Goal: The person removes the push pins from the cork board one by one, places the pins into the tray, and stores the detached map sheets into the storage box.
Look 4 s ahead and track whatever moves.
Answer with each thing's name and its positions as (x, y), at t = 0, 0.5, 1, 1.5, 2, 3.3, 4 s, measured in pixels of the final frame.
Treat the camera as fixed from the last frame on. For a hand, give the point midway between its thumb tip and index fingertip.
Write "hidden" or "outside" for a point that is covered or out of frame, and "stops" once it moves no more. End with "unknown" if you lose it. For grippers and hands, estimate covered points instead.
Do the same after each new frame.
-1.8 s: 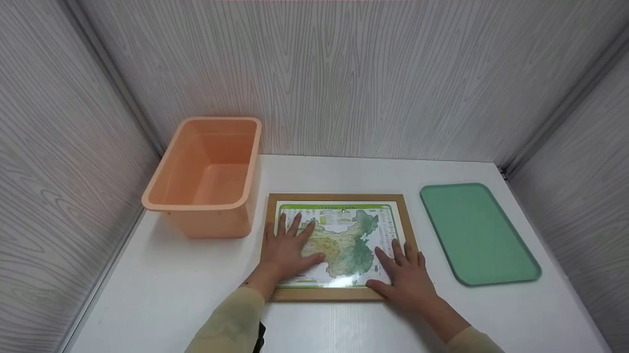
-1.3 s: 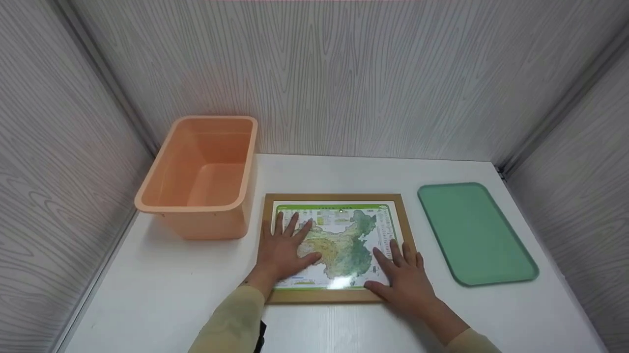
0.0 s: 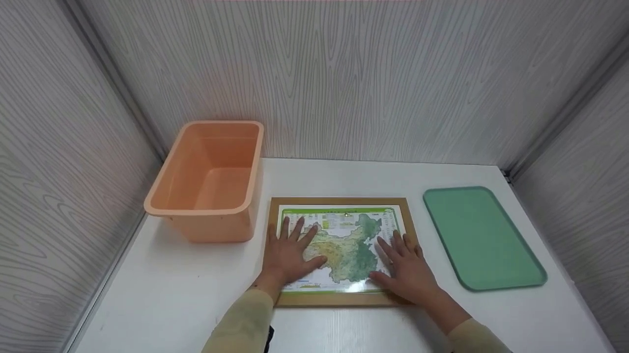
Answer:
right hand: (370, 250) (360, 229) (355, 207) (351, 199) (344, 205) (340, 211) (340, 211)

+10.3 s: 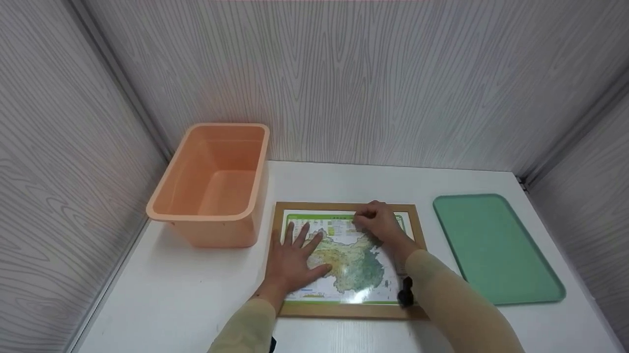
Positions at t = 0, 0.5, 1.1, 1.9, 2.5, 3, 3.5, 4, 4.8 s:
right hand: (350, 212) (356, 209) (371, 207) (417, 202) (453, 206) (467, 213) (461, 210) (433, 202) (398, 213)

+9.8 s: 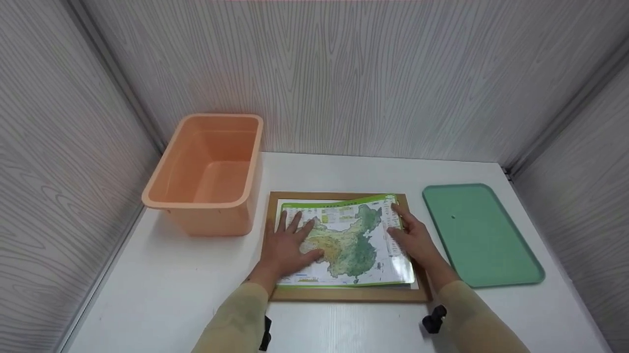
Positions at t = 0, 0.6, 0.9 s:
green-bordered map sheet: (341, 242) (343, 237) (350, 228)
right hand: (385, 209) (390, 207) (398, 199)

